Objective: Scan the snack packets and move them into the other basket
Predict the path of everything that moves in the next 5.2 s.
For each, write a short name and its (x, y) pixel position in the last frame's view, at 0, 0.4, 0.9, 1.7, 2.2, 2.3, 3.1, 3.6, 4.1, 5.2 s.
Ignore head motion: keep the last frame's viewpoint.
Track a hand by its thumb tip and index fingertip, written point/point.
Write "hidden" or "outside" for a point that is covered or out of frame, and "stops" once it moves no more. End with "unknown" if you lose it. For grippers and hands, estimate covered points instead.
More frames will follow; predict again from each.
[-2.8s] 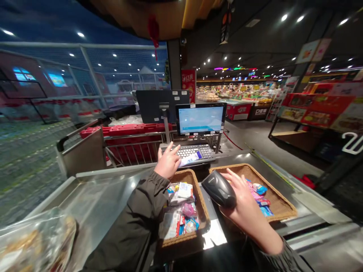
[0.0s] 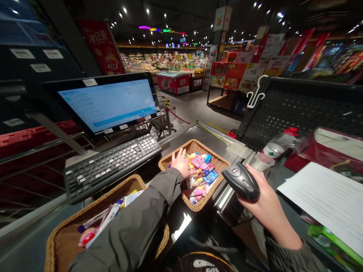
black handheld barcode scanner: (241, 181) (234, 170) (213, 153) (147, 198) (122, 223) (120, 224) (151, 200) (170, 184) (218, 148) (219, 140)
flat pink snack packet: (197, 161) (197, 161) (191, 155) (120, 158) (91, 176) (89, 178) (120, 227) (124, 251) hidden (123, 264)
left hand: (197, 171)/(189, 159) (200, 168)/(195, 156) (188, 161)/(186, 149) (104, 181)/(96, 160) (73, 203)/(59, 181) (70, 206)/(57, 183) (107, 249)/(108, 225) (108, 271)/(109, 239) (187, 178)/(185, 162) (196, 153)/(197, 153)
right hand: (239, 191)/(239, 171) (233, 180)/(233, 162) (213, 164)/(211, 150) (157, 210)/(142, 193) (132, 236)/(116, 220) (133, 237)/(114, 222) (161, 212)/(148, 197) (178, 195)/(167, 180) (216, 158)/(219, 143) (219, 148)/(218, 136)

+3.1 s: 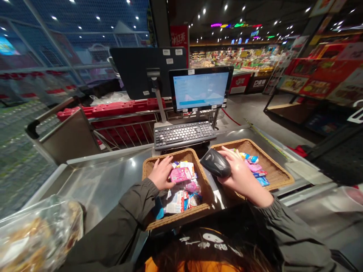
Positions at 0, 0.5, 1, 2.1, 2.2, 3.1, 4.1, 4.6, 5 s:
black handheld barcode scanner: (216, 163) (229, 160) (287, 150) (289, 143) (292, 143) (225, 156) (218, 169) (216, 171) (232, 168)
flat pink snack packet: (180, 175) (178, 191) hidden (177, 199) stops
white egg-shaped candy: hidden hidden hidden (251, 154) (252, 146) (193, 133) (179, 152) (175, 181) hidden
left hand: (172, 183)/(174, 170) (169, 197)/(171, 180) (239, 166)/(239, 152) (247, 151)/(248, 151) (246, 143)/(247, 145) (182, 133)/(183, 137) (170, 150)/(170, 154) (169, 176)/(169, 180) (175, 176)/(176, 175)
right hand: (221, 175)/(214, 160) (233, 171)/(228, 156) (281, 158)/(289, 145) (287, 151)/(289, 139) (288, 152)/(292, 139) (231, 167)/(223, 153) (224, 180)/(215, 167) (222, 181)/(213, 167) (236, 178)/(231, 162)

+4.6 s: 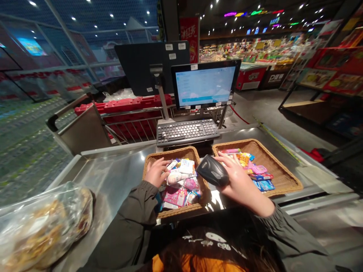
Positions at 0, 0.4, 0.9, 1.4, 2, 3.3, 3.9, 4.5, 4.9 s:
black handheld barcode scanner: (213, 171) (231, 169) (304, 168) (309, 170) (306, 167) (217, 163) (210, 169) (206, 173) (249, 169)
slim pink and white snack packet: hidden hidden hidden hidden (264, 158) (190, 131) (183, 155) (182, 177) hidden
left hand: (168, 172)/(168, 176) (174, 173)/(175, 172) (247, 175)/(250, 156) (259, 167)/(259, 168) (260, 158)/(259, 158) (181, 134)/(185, 131) (175, 155)/(178, 153) (170, 189)/(171, 188) (190, 176)/(192, 165)
right hand: (218, 181)/(210, 167) (235, 180)/(230, 163) (296, 176)/(306, 162) (303, 177)/(312, 165) (299, 174)/(308, 160) (220, 174)/(213, 157) (215, 181)/(209, 165) (212, 184)/(203, 169) (251, 181)/(249, 163)

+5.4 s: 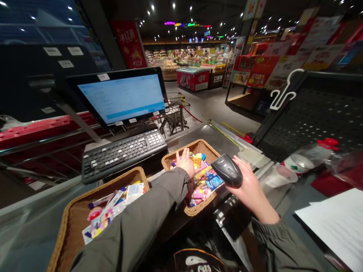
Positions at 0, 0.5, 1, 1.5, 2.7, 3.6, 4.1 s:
black handheld barcode scanner: (227, 170) (229, 163) (227, 162) (199, 165) (121, 207) (137, 201) (170, 191)
small orange snack packet: (196, 160) (196, 160) (200, 154) (165, 140) (75, 181) (117, 216) (106, 231)
left hand: (200, 168)/(192, 162) (201, 163)/(198, 157) (197, 159)/(195, 149) (155, 149)/(157, 137) (66, 193)/(74, 174) (118, 226)/(121, 205) (137, 215)/(136, 198)
right hand: (226, 180)/(226, 165) (229, 172)/(228, 158) (225, 172)/(227, 156) (200, 177)/(196, 160) (127, 224)/(117, 202) (146, 215)/(137, 200) (174, 204)/(168, 184)

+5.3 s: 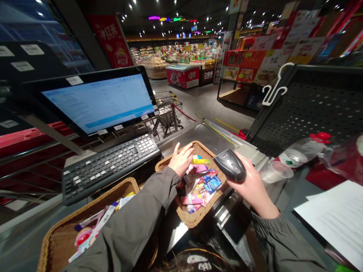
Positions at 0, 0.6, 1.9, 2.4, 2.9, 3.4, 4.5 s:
black handheld barcode scanner: (230, 165) (205, 181) (131, 215) (142, 210) (167, 198) (223, 172) (235, 163)
yellow candy tube: (200, 160) (162, 162) (76, 198) (105, 220) stops
left hand: (190, 159)/(194, 160) (148, 173)/(147, 170) (28, 226)/(48, 227) (90, 224)/(91, 232) (91, 231)/(93, 234) (168, 200)/(167, 186) (202, 166)/(201, 164)
right hand: (228, 175)/(231, 157) (204, 192)/(204, 167) (140, 231)/(126, 213) (152, 226)/(138, 206) (172, 215)/(164, 195) (221, 184)/(222, 164) (233, 174)/(235, 157)

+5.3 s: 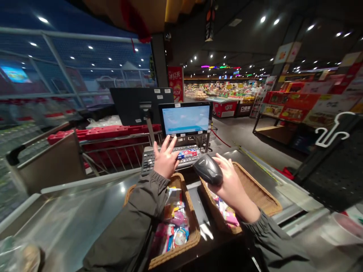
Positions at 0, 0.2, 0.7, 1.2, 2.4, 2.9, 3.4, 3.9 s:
black handheld barcode scanner: (208, 170) (197, 173) (190, 177) (189, 179) (199, 190) (249, 184) (271, 182) (273, 180)
blue and red candy stick: (188, 155) (180, 157) (174, 159) (170, 165) (176, 209) hidden hidden hidden
dark blue snack packet: hidden hidden hidden hidden (247, 202) (247, 202) (247, 202) (245, 194)
left hand: (179, 159)/(180, 156) (171, 162)/(173, 158) (164, 164)/(166, 160) (161, 168)/(162, 166) (159, 240)/(168, 230) (217, 204)/(228, 194) (247, 215)/(252, 207) (242, 194)/(241, 191)
right hand: (210, 181)/(206, 166) (202, 187)/(196, 172) (195, 190)/(189, 175) (193, 192)/(187, 178) (202, 204)/(197, 186) (247, 195)/(249, 176) (267, 190)/(270, 175) (271, 188)/(273, 173)

